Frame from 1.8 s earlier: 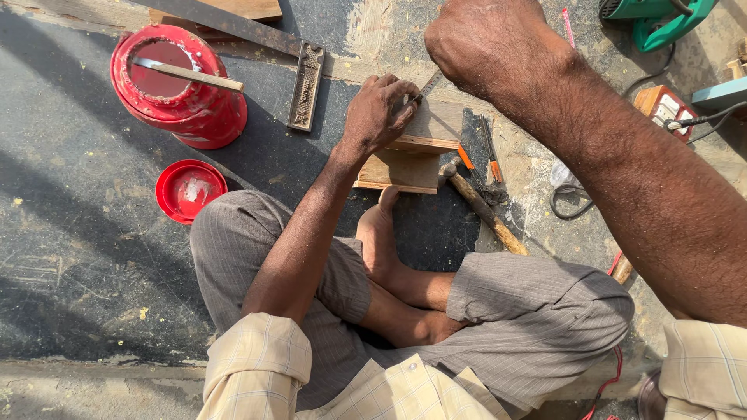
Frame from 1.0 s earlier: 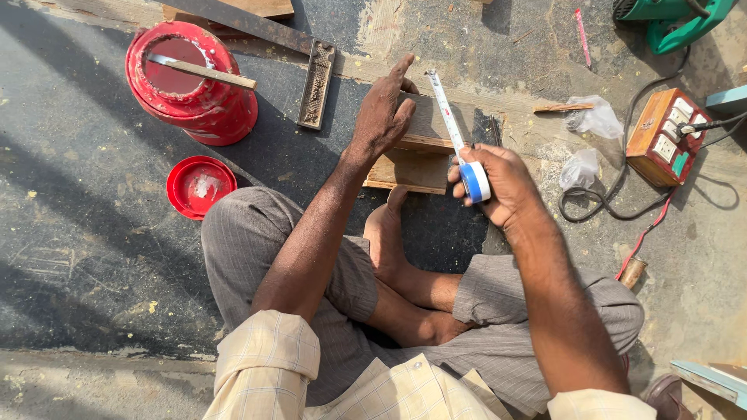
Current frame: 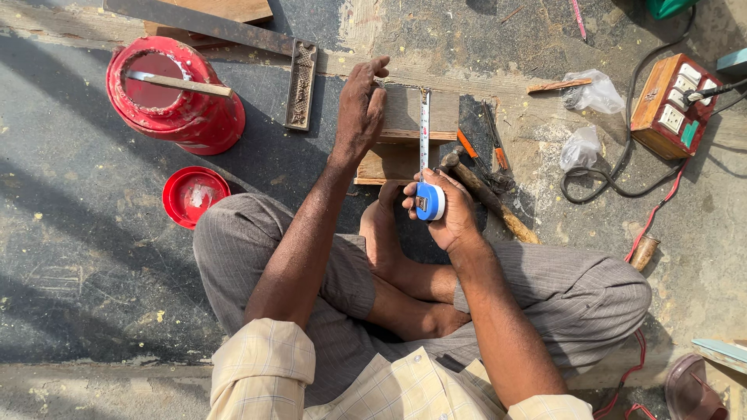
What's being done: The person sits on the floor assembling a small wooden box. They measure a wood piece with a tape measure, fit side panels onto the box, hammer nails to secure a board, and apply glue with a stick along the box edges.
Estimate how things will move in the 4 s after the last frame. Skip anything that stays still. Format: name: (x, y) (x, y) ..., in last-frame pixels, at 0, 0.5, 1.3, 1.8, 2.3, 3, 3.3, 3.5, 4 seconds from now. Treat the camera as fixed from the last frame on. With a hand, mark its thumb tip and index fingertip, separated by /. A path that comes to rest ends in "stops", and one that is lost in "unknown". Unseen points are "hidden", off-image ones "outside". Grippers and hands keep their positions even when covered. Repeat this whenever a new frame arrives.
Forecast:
blue and white tape measure: (430, 202) (468, 204) (457, 223) stops
partly assembled wooden box: (405, 138) (404, 132) (369, 122) (369, 123) (374, 119) (366, 130) (370, 126) (369, 97) (356, 82)
left hand: (380, 88)/(388, 54) (372, 85)/(360, 75) (317, 63)/(328, 66) (285, 69)/(325, 62) (329, 77)/(323, 64) (317, 95)/(312, 97) (334, 83)/(337, 90) (333, 76)/(334, 72) (319, 72)/(319, 68)
right hand: (431, 170)/(420, 177) (478, 173)/(466, 177) (466, 197)/(456, 200) stops

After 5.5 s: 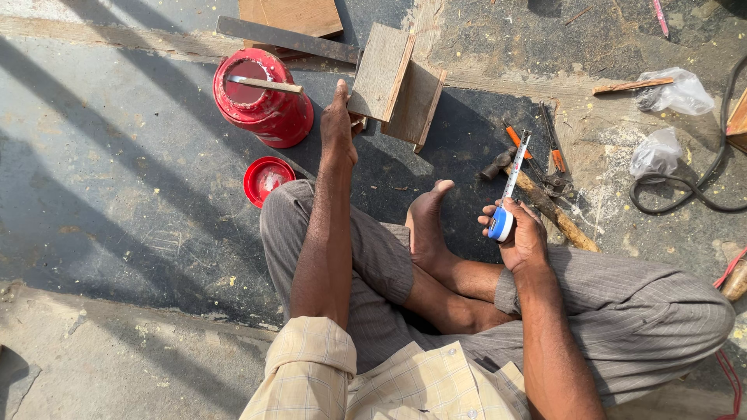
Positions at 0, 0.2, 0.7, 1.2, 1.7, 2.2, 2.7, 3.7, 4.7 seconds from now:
blue and white tape measure: (501, 224) (501, 224) (499, 224) (498, 225) (427, 158) (406, 174) (404, 175) (633, 205) hidden
partly assembled wooden box: (396, 87) (396, 87) (395, 87) (394, 88) (396, 83) (392, 85) (391, 84) (384, 112) (367, 104)
left hand: (338, 75)/(361, 91) (336, 75)/(360, 91) (334, 76)/(360, 90) (343, 77)/(358, 88) (363, 86)/(361, 80) (360, 87)/(357, 82) (360, 88)/(360, 84) (347, 59)/(327, 62) (454, 209)/(451, 173)
right hand: (509, 197)/(500, 200) (509, 197)/(499, 200) (507, 198)/(497, 200) (506, 197)/(496, 200) (430, 123)/(421, 128) (417, 145)/(406, 150) (413, 150)/(404, 155) (650, 167)/(651, 168) (717, 119)/outside

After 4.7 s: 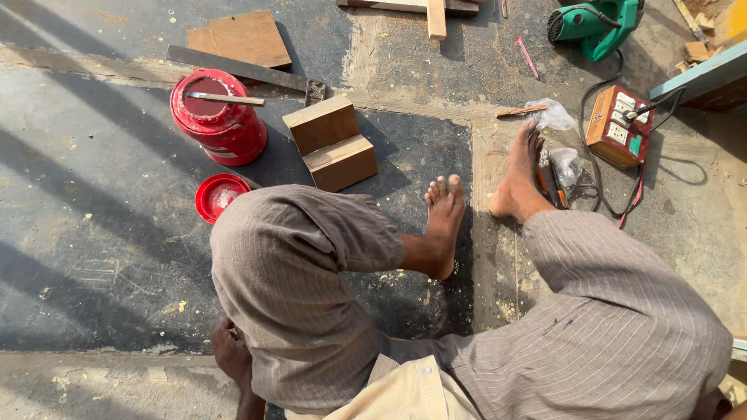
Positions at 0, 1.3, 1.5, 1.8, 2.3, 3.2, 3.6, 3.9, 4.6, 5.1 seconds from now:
blue and white tape measure: hidden (408, 94) (408, 94) (406, 95) (419, 46) (394, 12) outside outside outside outside
small rectangular wood panel: outside outside outside outside outside (441, 22) outside outside (438, 0) (436, 1)
left hand: (403, 215)/(398, 183) (405, 163)/(387, 176) (396, 164)/(379, 182) (416, 141)/(398, 116) (406, 63)/(408, 74) (386, 34)/(379, 45) (407, 22)/(402, 32) (406, 17)/(400, 30) (400, 2)/(395, 14) outside
right hand: (574, 125)/(594, 121) (444, 17)/(455, 11) (445, 5)/outside (456, 1)/outside (438, 57)/(429, 55) (456, 42)/(461, 46) (465, 24)/(464, 27) (464, 23)/(462, 25) stops

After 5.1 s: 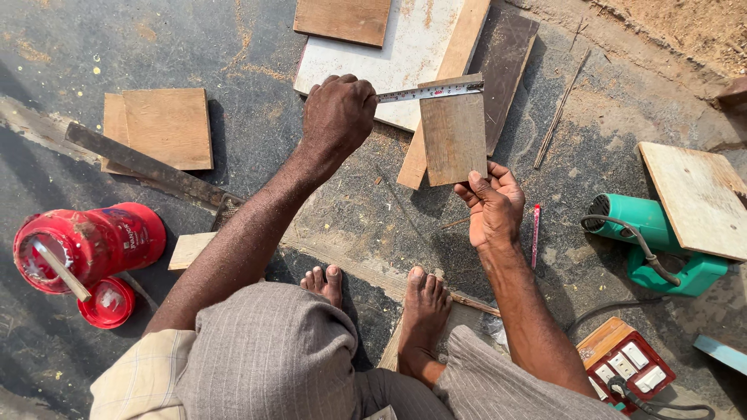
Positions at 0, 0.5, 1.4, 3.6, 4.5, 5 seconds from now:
blue and white tape measure: (372, 99) (373, 103) (390, 162) (399, 252) stops
small rectangular wood panel: (453, 129) (455, 128) (462, 127) hidden (538, 354) outside
left hand: (370, 96)/(366, 102) (373, 100)/(369, 105) (388, 161)/(382, 166) (92, 404)/(84, 410) (180, 384)/(185, 374) outside/(261, 410)

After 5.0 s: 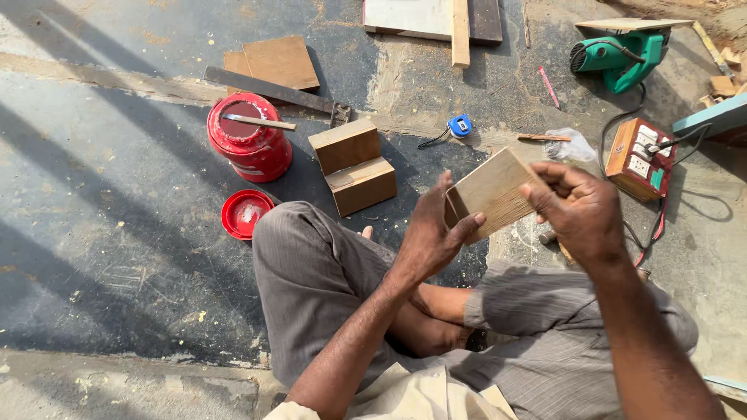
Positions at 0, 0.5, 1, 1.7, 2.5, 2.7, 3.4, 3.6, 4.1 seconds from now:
partly assembled wooden box: (353, 167) (353, 167) (402, 181) (409, 192) (416, 195) (417, 195) (418, 199) (417, 209) (412, 215)
small rectangular wood panel: (496, 195) (469, 220) (501, 206) (469, 131) (456, 139) (451, 133) (438, 156) (436, 166) (441, 178)
left hand: (469, 216)/(441, 180) (350, 149)/(317, 149) (375, 161)/(374, 154) (379, 149)/(385, 167) (396, 155)/(399, 143) (393, 152)/(397, 140) (400, 154)/(403, 142) (401, 163)/(400, 142) (395, 164)/(405, 165)
right hand: (534, 187)/(536, 163) (476, 228)/(453, 211) (525, 203)/(491, 196) (465, 172)/(483, 120) (469, 142)/(475, 123) (448, 127)/(450, 108) (452, 191)/(440, 141) (466, 186)/(456, 171) (466, 197)/(468, 192)

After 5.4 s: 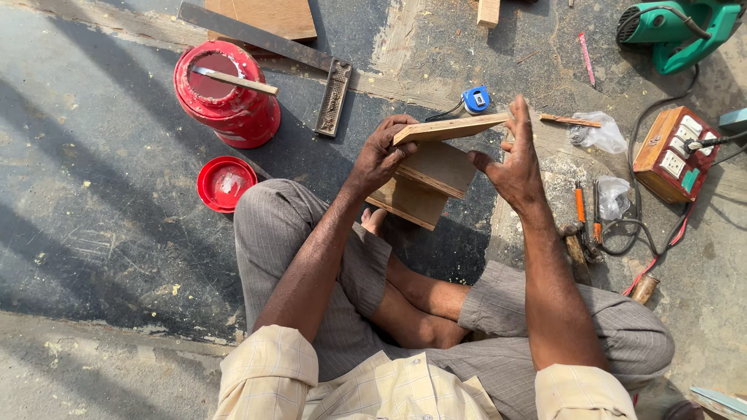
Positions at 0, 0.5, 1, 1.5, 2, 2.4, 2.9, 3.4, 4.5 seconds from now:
partly assembled wooden box: (421, 183) (425, 179) (426, 178) (424, 176) (424, 178) (424, 177) (424, 176) (415, 176) (404, 176)
small rectangular wood panel: (452, 128) (459, 117) (459, 120) (459, 124) (456, 127) (455, 123) (453, 123) (445, 126) (427, 123)
left hand: (417, 148)/(422, 130) (414, 142)/(408, 107) (418, 131)/(415, 104) (414, 129)/(411, 105) (410, 133)/(405, 113) (408, 130)/(404, 112) (408, 129)/(402, 110) (390, 122)/(394, 104) (356, 104)/(384, 102)
right hand: (472, 151)/(511, 103) (480, 142)/(485, 124) (475, 154)/(479, 142) (485, 158)/(483, 143) (482, 156)/(483, 143) (481, 156)/(482, 148) (480, 156)/(483, 151) (470, 155)/(470, 146) (430, 189)/(452, 139)

